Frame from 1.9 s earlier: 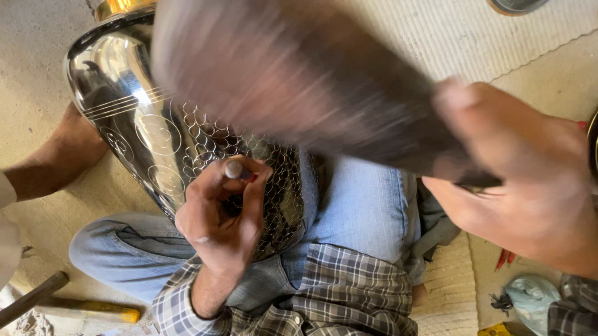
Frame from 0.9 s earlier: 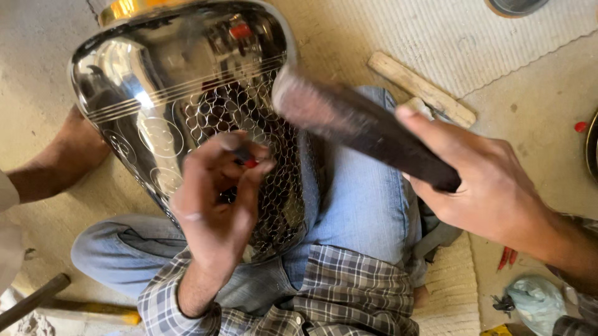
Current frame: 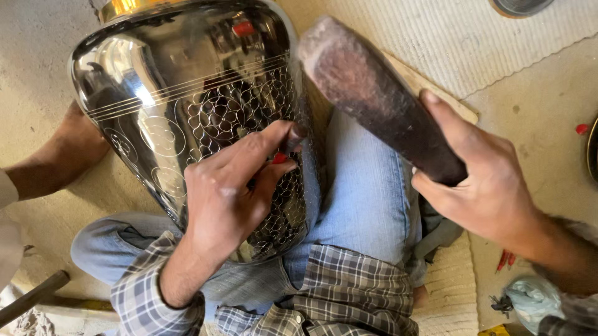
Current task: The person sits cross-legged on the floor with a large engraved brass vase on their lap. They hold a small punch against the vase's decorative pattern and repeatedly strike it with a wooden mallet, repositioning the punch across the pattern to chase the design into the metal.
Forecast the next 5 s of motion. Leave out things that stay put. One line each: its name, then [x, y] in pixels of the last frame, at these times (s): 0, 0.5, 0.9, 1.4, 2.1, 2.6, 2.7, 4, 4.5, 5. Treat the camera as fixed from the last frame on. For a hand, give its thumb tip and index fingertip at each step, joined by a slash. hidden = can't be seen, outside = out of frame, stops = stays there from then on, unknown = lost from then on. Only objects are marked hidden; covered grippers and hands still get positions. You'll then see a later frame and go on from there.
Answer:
dark wooden mallet: [388, 105] [381, 159] [399, 171] [427, 168] [359, 134] [323, 123] [312, 115] [341, 123] [408, 151] [446, 142]
small metal punch with red band: [287, 147] [318, 160] [329, 162] [331, 165] [290, 153] [261, 165] [262, 165] [270, 153] [327, 154] [332, 156]
left hand: [285, 156]/[286, 132] [305, 178]/[330, 140] [316, 168]/[350, 148] [315, 174]/[349, 155] [286, 161]/[295, 129] [265, 166]/[252, 139] [266, 170]/[253, 149] [272, 151]/[268, 143] [306, 158]/[335, 142] [315, 170]/[346, 148]
right hand: [414, 171]/[410, 107] [395, 206]/[414, 152] [387, 215]/[419, 163] [389, 220]/[435, 164] [404, 169]/[405, 115] [411, 153]/[366, 102] [409, 157]/[366, 96] [407, 147]/[388, 77] [408, 196]/[433, 141] [400, 201]/[436, 145]

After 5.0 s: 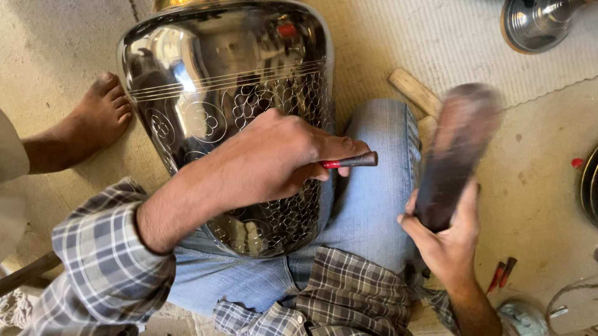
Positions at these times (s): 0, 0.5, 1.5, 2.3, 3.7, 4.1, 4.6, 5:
dark wooden mallet: [453, 161] [401, 134] [324, 101] [361, 96] [311, 144] [352, 121] [359, 100] [425, 130]
small metal punch with red band: [348, 161] [328, 146] [262, 161] [287, 153] hidden [265, 150] [288, 142] [331, 145]
left hand: [330, 174]/[363, 155] [307, 158]/[328, 127] [274, 161]/[258, 147] [285, 166]/[283, 133] [265, 164]/[259, 180] [276, 150]/[254, 129] [289, 145]/[284, 123] [312, 158]/[331, 131]
right hand: [403, 213]/[444, 162] [425, 183]/[437, 120] [419, 148]/[372, 95] [418, 151]/[421, 76] [438, 159]/[345, 117] [441, 144]/[392, 99] [419, 151]/[415, 80] [412, 190]/[435, 126]

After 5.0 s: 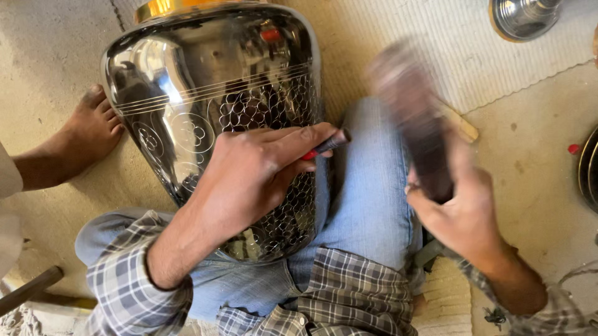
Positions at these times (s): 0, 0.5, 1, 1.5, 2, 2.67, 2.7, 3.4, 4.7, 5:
dark wooden mallet: [418, 126] [396, 159] [418, 138] [381, 118] [350, 104] [323, 112] [327, 109] [514, 166] [423, 181] [406, 159]
small metal punch with red band: [324, 147] [333, 155] [307, 141] [294, 143] [276, 144] [270, 149] [257, 153] [206, 174] [324, 170] [319, 157]
left hand: [306, 161]/[324, 132] [315, 168]/[344, 153] [298, 157]/[311, 123] [290, 148]/[300, 121] [277, 152]/[272, 124] [270, 153]/[261, 136] [265, 155]/[258, 140] [224, 181]/[191, 154] [307, 180]/[344, 160] [292, 164]/[326, 149]
right hand: [409, 186]/[428, 122] [406, 199]/[434, 158] [410, 188]/[446, 130] [413, 165]/[417, 99] [414, 140]/[384, 87] [409, 134]/[364, 76] [410, 136]/[365, 79] [414, 198]/[441, 181] [408, 209]/[426, 194] [408, 196]/[435, 158]

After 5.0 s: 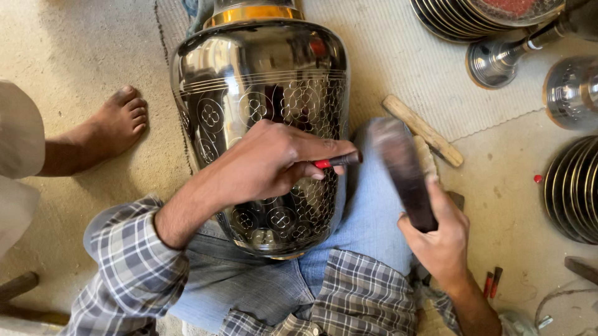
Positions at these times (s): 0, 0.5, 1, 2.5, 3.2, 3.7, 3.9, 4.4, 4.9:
dark wooden mallet: [405, 175] [434, 122] [358, 129] [385, 144] [423, 185] [446, 158] [432, 129] [351, 128] [314, 110]
small metal punch with red band: [335, 161] [323, 151] [289, 151] [317, 152] [344, 176] [336, 170] [321, 160] [292, 159] [265, 167]
left hand: [308, 168]/[343, 154] [310, 160]/[334, 136] [294, 156]/[282, 126] [315, 160]/[326, 137] [329, 188]/[363, 168] [299, 173]/[344, 160] [301, 171]/[325, 143] [289, 165]/[289, 137] [277, 175]/[261, 149]
right hand: [406, 211]/[432, 173] [408, 184]/[443, 114] [419, 156]/[382, 113] [428, 181]/[422, 133] [397, 221]/[421, 185] [405, 208]/[446, 154] [408, 187]/[436, 124] [414, 159]/[380, 112] [391, 148]/[336, 77]

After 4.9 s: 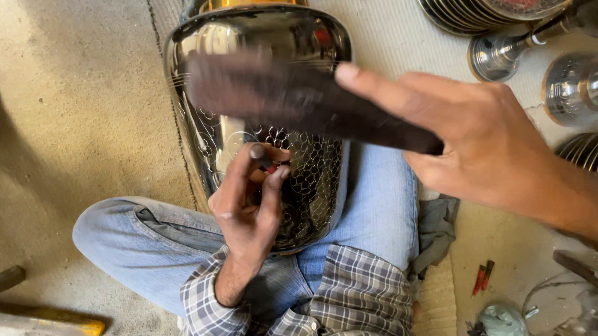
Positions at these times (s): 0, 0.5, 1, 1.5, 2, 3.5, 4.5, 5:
dark wooden mallet: [318, 103] [323, 111] [376, 125] [410, 162] [373, 136] [310, 158] [415, 122] [406, 167]
small metal punch with red band: [264, 161] [271, 161] [311, 150] [339, 174] [311, 161] [259, 189] [317, 161] [334, 172]
left hand: [276, 170]/[260, 142] [279, 161]/[265, 139] [302, 161]/[311, 133] [296, 179]/[348, 164] [303, 167]/[318, 147] [267, 185]/[232, 172] [312, 176]/[322, 149] [307, 179]/[344, 164]
right hand: [395, 144]/[343, 69] [419, 141]/[356, 89] [413, 174]/[411, 109] [401, 202]/[413, 181] [416, 174]/[416, 121] [392, 146]/[296, 129] [416, 183]/[439, 107] [405, 210]/[431, 153]

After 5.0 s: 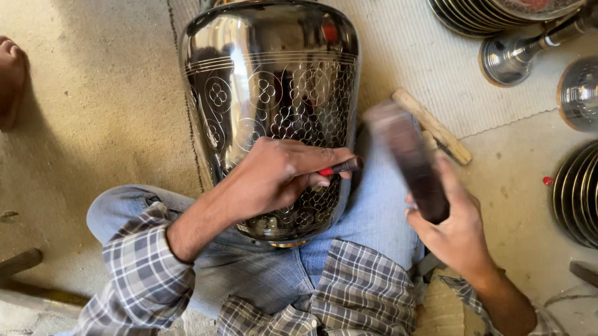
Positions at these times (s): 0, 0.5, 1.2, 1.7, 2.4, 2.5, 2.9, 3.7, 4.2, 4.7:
dark wooden mallet: [413, 166] [425, 140] [328, 133] [330, 146] [374, 120] [380, 138] [414, 185] [370, 133] [311, 148] [348, 136]
small metal punch with red band: [339, 167] [333, 165] [277, 170] [270, 173] [310, 159] [318, 161] [339, 178] [298, 166] [269, 181] [282, 171]
left hand: [312, 173]/[349, 159] [315, 177]/[334, 156] [286, 172]/[267, 147] [279, 172]/[259, 154] [304, 170]/[313, 147] [311, 170]/[323, 145] [309, 182]/[349, 168] [296, 174]/[298, 149] [283, 181]/[262, 163] [292, 175]/[278, 150]
right hand: [411, 210]/[438, 152] [414, 200]/[435, 136] [400, 153]/[347, 118] [434, 161]/[335, 127] [414, 168]/[409, 104] [418, 184]/[412, 117] [402, 222]/[420, 182] [417, 173]/[396, 115] [399, 151]/[331, 124] [421, 161]/[369, 112]

